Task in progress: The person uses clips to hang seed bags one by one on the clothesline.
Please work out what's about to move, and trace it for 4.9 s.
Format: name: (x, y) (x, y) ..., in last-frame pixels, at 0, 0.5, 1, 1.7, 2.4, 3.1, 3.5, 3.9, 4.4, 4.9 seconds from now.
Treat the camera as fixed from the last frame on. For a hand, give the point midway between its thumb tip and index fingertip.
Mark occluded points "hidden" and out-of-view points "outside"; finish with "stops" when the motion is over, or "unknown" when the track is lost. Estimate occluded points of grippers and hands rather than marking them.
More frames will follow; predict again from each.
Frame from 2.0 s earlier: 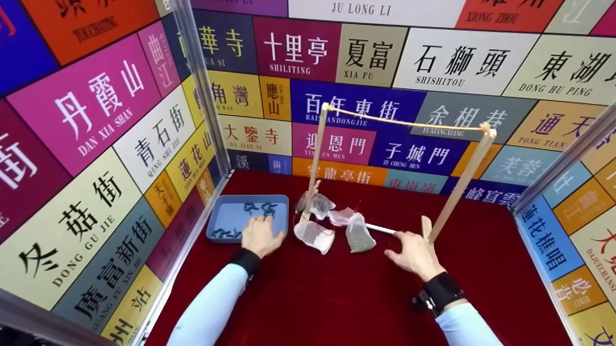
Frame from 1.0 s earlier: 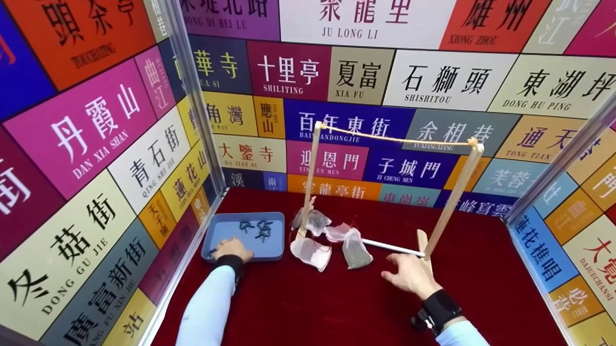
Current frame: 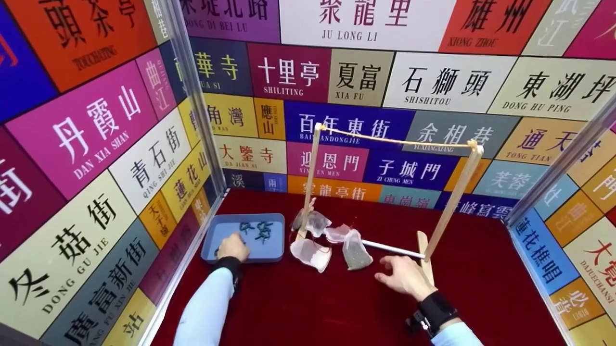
mesh bag of white seeds: (311, 254) (311, 254) (311, 254) (311, 254) (311, 254) (316, 259) (303, 252) (322, 199) (331, 173) (339, 164)
green clip: hidden (263, 224) (295, 228) (324, 237) (350, 239) (350, 233) (356, 191) (352, 139) (349, 141) (341, 142)
left hand: (251, 239) (277, 218) (309, 227) (337, 244) (307, 235) (307, 243) (316, 218) (325, 174) (334, 145) (339, 136)
right hand: (384, 265) (371, 258) (349, 249) (339, 236) (364, 240) (369, 234) (373, 191) (375, 143) (364, 141) (359, 142)

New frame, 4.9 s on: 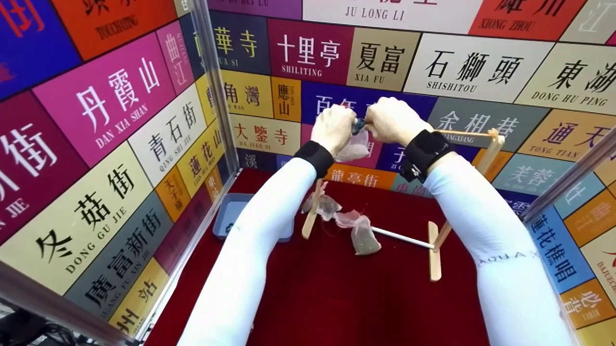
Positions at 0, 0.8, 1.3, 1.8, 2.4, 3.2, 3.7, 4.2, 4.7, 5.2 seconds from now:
green clip: (358, 126) (352, 135) stops
green clip: (229, 229) hidden hidden hidden hidden hidden hidden hidden (294, 196) (338, 215)
left hand: (357, 119) (352, 124) (336, 143) (301, 171) (268, 196) (247, 225) (248, 221) (259, 213) (305, 193) (348, 205)
right hand: (377, 126) (379, 143) (386, 162) (390, 183) (392, 205) (394, 223) (389, 229) (385, 231) (374, 229) (356, 220)

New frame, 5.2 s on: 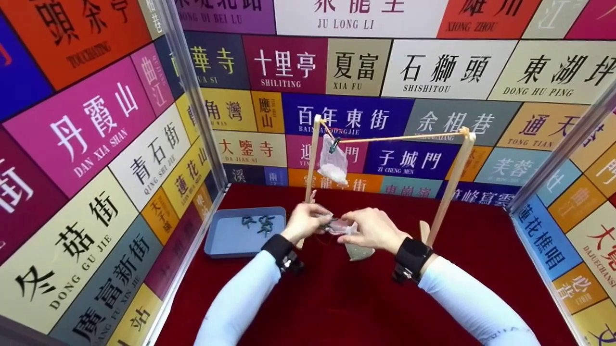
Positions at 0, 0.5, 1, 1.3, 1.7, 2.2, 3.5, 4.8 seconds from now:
mesh bag of dark seeds: (319, 215) (319, 215) (319, 215) (319, 215) (319, 215) (319, 215) (337, 216) (358, 171)
green clip: (326, 224) (338, 228) (351, 224) (353, 224) (355, 228) (356, 234) (373, 184) (362, 151)
left hand: (337, 212) (348, 214) (324, 212) (304, 207) (311, 219) (321, 219) (346, 201) (361, 144)
right hand: (346, 227) (352, 225) (365, 226) (369, 226) (373, 229) (373, 235) (388, 187) (378, 147)

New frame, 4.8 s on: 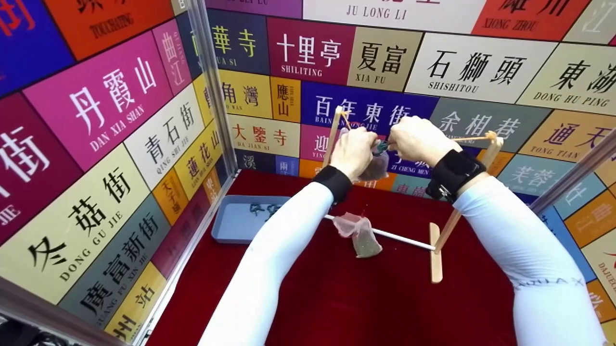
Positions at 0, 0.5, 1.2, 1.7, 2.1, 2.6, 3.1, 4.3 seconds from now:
left hand: (381, 140) (379, 145) (360, 150) (304, 162) (274, 190) (283, 213) (285, 225) (273, 223)
right hand: (399, 144) (395, 156) (393, 169) (395, 188) (394, 199) (394, 219) (387, 231) (386, 235)

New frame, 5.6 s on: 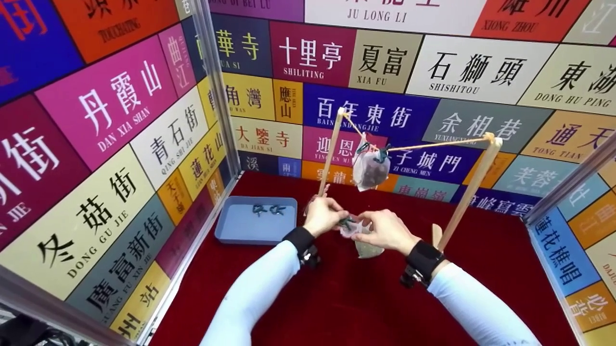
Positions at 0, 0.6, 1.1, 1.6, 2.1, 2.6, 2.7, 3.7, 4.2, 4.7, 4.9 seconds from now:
pink mesh seed bag: (351, 230) (351, 230) (351, 230) (349, 224) (343, 210) (335, 202) (335, 194) (350, 157) (351, 158) (346, 153) (346, 150)
green clip: (346, 222) (358, 215) (368, 224) (370, 228) (375, 216) (357, 184) (359, 177) (361, 138) stops
left hand: (351, 209) (356, 203) (342, 219) (353, 228) (352, 204) (343, 176) (343, 171) (357, 126) (358, 129) (352, 133) (338, 134)
right hand: (361, 224) (371, 222) (382, 229) (387, 233) (392, 221) (380, 184) (381, 175) (383, 135) (373, 144) (383, 159) (390, 170)

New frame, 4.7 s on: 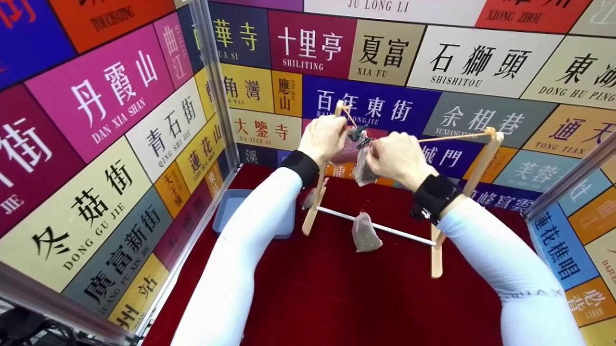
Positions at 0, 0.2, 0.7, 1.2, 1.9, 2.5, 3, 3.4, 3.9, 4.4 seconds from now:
green clip: (258, 202) (258, 202) (258, 202) (258, 202) (258, 202) (258, 203) (279, 199) (299, 195) (329, 190) (368, 208)
left hand: (351, 126) (337, 127) (279, 159) (261, 194) (274, 213) (275, 211) (264, 216) (267, 205) (342, 190) (378, 197)
right hand: (382, 153) (389, 164) (404, 194) (404, 211) (400, 228) (410, 234) (403, 236) (401, 236) (376, 211) (379, 205)

